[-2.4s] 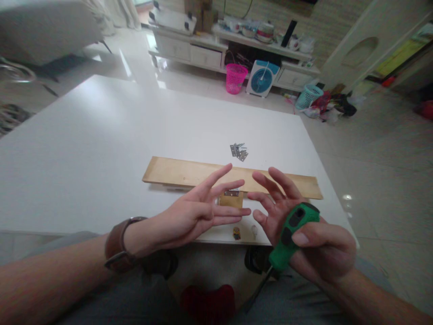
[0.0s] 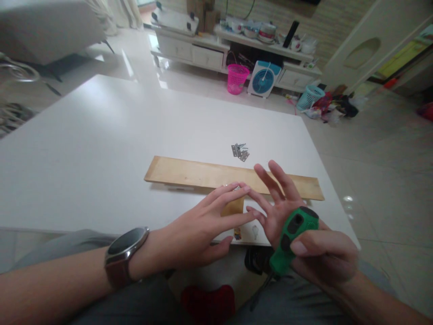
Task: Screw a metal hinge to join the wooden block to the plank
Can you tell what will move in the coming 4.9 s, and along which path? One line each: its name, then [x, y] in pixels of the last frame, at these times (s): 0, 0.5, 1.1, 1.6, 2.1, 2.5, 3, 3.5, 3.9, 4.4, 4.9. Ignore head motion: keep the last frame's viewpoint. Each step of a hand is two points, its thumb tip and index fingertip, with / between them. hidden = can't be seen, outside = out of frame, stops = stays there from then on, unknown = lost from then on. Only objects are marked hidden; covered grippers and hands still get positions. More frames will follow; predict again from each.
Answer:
green-handled screwdriver: [288, 249] [283, 248] [278, 241] [278, 243] [287, 249] [305, 266] [330, 282] [307, 265] [296, 256] [290, 246] [255, 254]
small hinged wooden block: [233, 208] [233, 208] [233, 208] [233, 208] [237, 212] [237, 212] [241, 215] [239, 214] stops
left hand: [226, 239]/[261, 218] [225, 215]/[229, 223] [227, 218]/[229, 224] [228, 218]/[225, 205] [231, 203]/[231, 203] [232, 197]/[234, 201] [233, 196]/[234, 201] unknown
right hand: [296, 247]/[275, 166] [288, 243]/[276, 200] [275, 227]/[281, 212] [274, 228]/[282, 215] [285, 237]/[292, 221] [302, 249]/[311, 234] [328, 264]/[344, 252] [303, 247]/[313, 233] [291, 240]/[301, 226] [285, 233]/[292, 218] [247, 233]/[244, 225]

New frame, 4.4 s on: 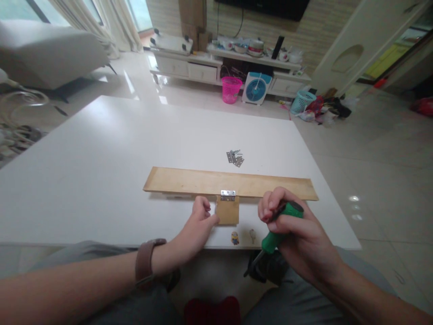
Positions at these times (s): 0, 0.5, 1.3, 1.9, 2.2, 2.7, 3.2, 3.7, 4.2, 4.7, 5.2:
green-handled screwdriver: [273, 239] [245, 251] [245, 254] [245, 255] [243, 264] [243, 266] [243, 266] [244, 263] stops
left hand: [219, 218]/[210, 210] [250, 274]/[261, 255] [247, 279]/[249, 276] [248, 281]/[247, 278] [246, 292]/[239, 286] [248, 296]/[241, 289] [248, 295]/[240, 289] [251, 294]/[238, 289] [250, 293]/[238, 289] stops
right hand: [269, 228]/[274, 214] [236, 231]/[233, 224] [293, 180]/[262, 163] [296, 182]/[264, 165] [297, 181]/[262, 162] [302, 180]/[259, 163] [300, 180]/[259, 163] [300, 180]/[268, 163] [280, 193]/[265, 204] [260, 204]/[261, 215] [260, 206]/[262, 214]

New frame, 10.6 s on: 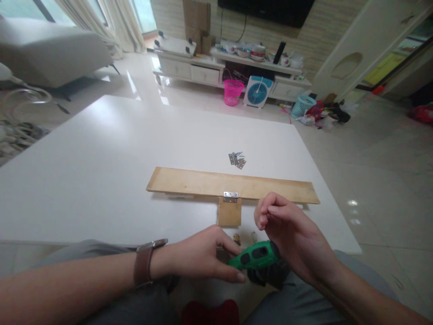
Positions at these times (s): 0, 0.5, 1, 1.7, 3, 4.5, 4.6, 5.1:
green-handled screwdriver: [247, 258] [248, 258] [247, 250] [270, 218] [256, 288] stops
small hinged wooden block: [229, 213] [229, 213] [229, 213] [229, 213] [236, 192] [233, 183] stops
left hand: [251, 288]/[243, 288] [253, 289]/[243, 288] [249, 277]/[245, 276] [232, 223]/[230, 216] [220, 196]/[221, 190] [221, 201]/[222, 192] [221, 201]/[221, 193] [221, 203]/[221, 196]
right hand: [265, 207]/[267, 216] [265, 208]/[268, 218] [261, 230]/[250, 222] [265, 210]/[276, 190] [250, 274]/[247, 277] [247, 273]/[249, 279] stops

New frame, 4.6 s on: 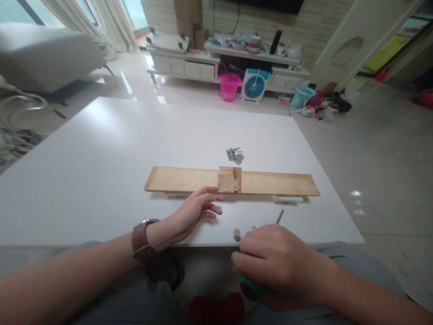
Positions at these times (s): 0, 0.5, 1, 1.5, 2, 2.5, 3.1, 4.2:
small hinged wooden block: [230, 179] [230, 179] [230, 180] [231, 179] [233, 183] [233, 206] [232, 209] [229, 210]
left hand: [219, 198]/[219, 190] [219, 200]/[219, 193] [221, 198]/[220, 185] [219, 198]/[220, 186] [220, 201]/[220, 189] [221, 203]/[224, 196] [221, 208]/[224, 201] [223, 212]/[223, 208]

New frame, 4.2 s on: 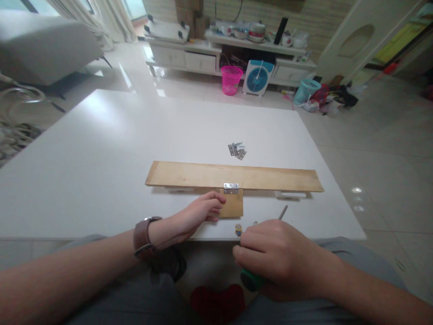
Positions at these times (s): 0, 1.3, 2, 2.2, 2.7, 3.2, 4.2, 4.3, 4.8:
small hinged wooden block: [231, 205] [236, 186] [234, 176] [235, 176] [235, 177] [235, 179] [236, 189] [236, 193] [235, 199]
left hand: [225, 207]/[225, 203] [220, 189]/[225, 185] [217, 186]/[223, 181] [217, 185]/[223, 181] [219, 189]/[223, 181] [219, 188]/[223, 183] [222, 191]/[225, 187] stops

